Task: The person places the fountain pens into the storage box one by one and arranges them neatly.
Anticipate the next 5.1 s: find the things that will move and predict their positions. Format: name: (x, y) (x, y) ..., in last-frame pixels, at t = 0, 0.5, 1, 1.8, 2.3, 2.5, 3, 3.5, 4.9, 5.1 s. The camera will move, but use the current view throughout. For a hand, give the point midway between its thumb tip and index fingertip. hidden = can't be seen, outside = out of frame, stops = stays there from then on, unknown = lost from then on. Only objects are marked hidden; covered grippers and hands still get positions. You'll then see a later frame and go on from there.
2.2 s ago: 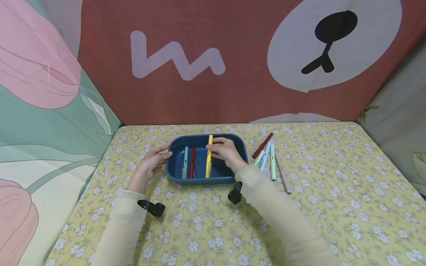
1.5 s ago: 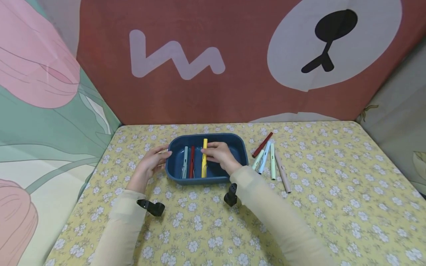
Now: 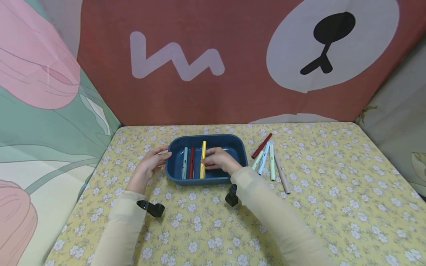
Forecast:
right hand: (204, 157) (200, 159) (198, 159) (197, 161) (196, 160) (197, 158) (199, 153) (204, 144) (270, 138) (275, 142)

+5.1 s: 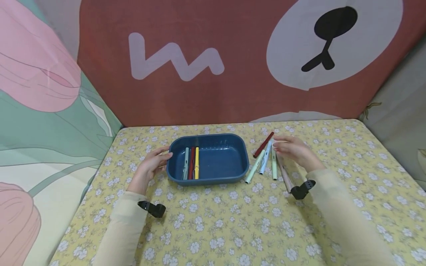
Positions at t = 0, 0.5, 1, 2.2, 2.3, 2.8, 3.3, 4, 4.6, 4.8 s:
pale pink fountain pen: (284, 173) (284, 173) (284, 173) (285, 173) (286, 172) (287, 168) (287, 163) (276, 148) (258, 143) (252, 143)
right hand: (277, 141) (282, 148) (284, 152) (280, 158) (281, 158) (285, 154) (285, 149) (275, 134) (259, 131) (254, 130)

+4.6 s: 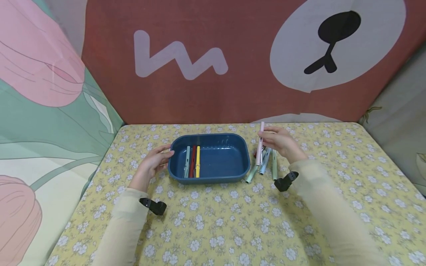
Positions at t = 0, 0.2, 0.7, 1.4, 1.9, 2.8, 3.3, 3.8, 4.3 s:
pale pink fountain pen: (260, 143) (254, 144) (240, 144) (223, 151) (215, 155) (206, 158) stops
right hand: (261, 131) (256, 131) (243, 131) (224, 138) (215, 143) (206, 150) (207, 153) stops

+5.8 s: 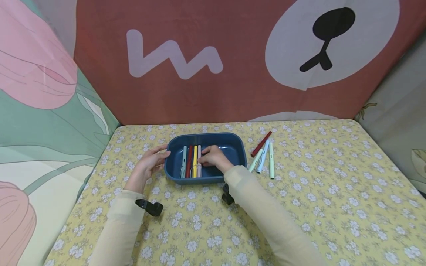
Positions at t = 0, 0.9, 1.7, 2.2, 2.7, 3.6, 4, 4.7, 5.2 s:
right hand: (201, 157) (207, 145) (248, 129) (270, 133) (276, 142) (275, 147) (274, 149) stops

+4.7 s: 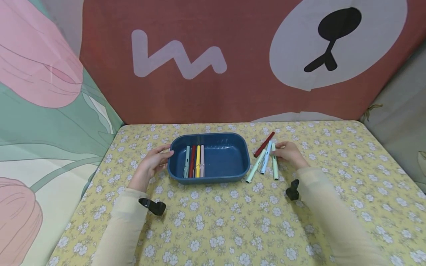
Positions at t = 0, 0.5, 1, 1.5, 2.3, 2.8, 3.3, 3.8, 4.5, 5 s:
pale green fountain pen: (275, 162) (275, 161) (277, 160) (280, 159) (278, 150) (270, 146) (259, 141) (247, 142) (226, 149) (215, 154)
right hand: (275, 150) (275, 150) (277, 149) (281, 147) (280, 137) (272, 133) (262, 128) (249, 129) (227, 136) (216, 142)

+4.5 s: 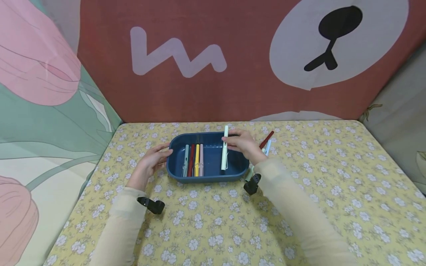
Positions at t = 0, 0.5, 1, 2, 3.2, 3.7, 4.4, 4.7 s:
pale green fountain pen: (225, 148) (214, 154) (210, 156) (208, 157) (207, 159) stops
right hand: (226, 135) (215, 142) (210, 147) (209, 151) (207, 152) stops

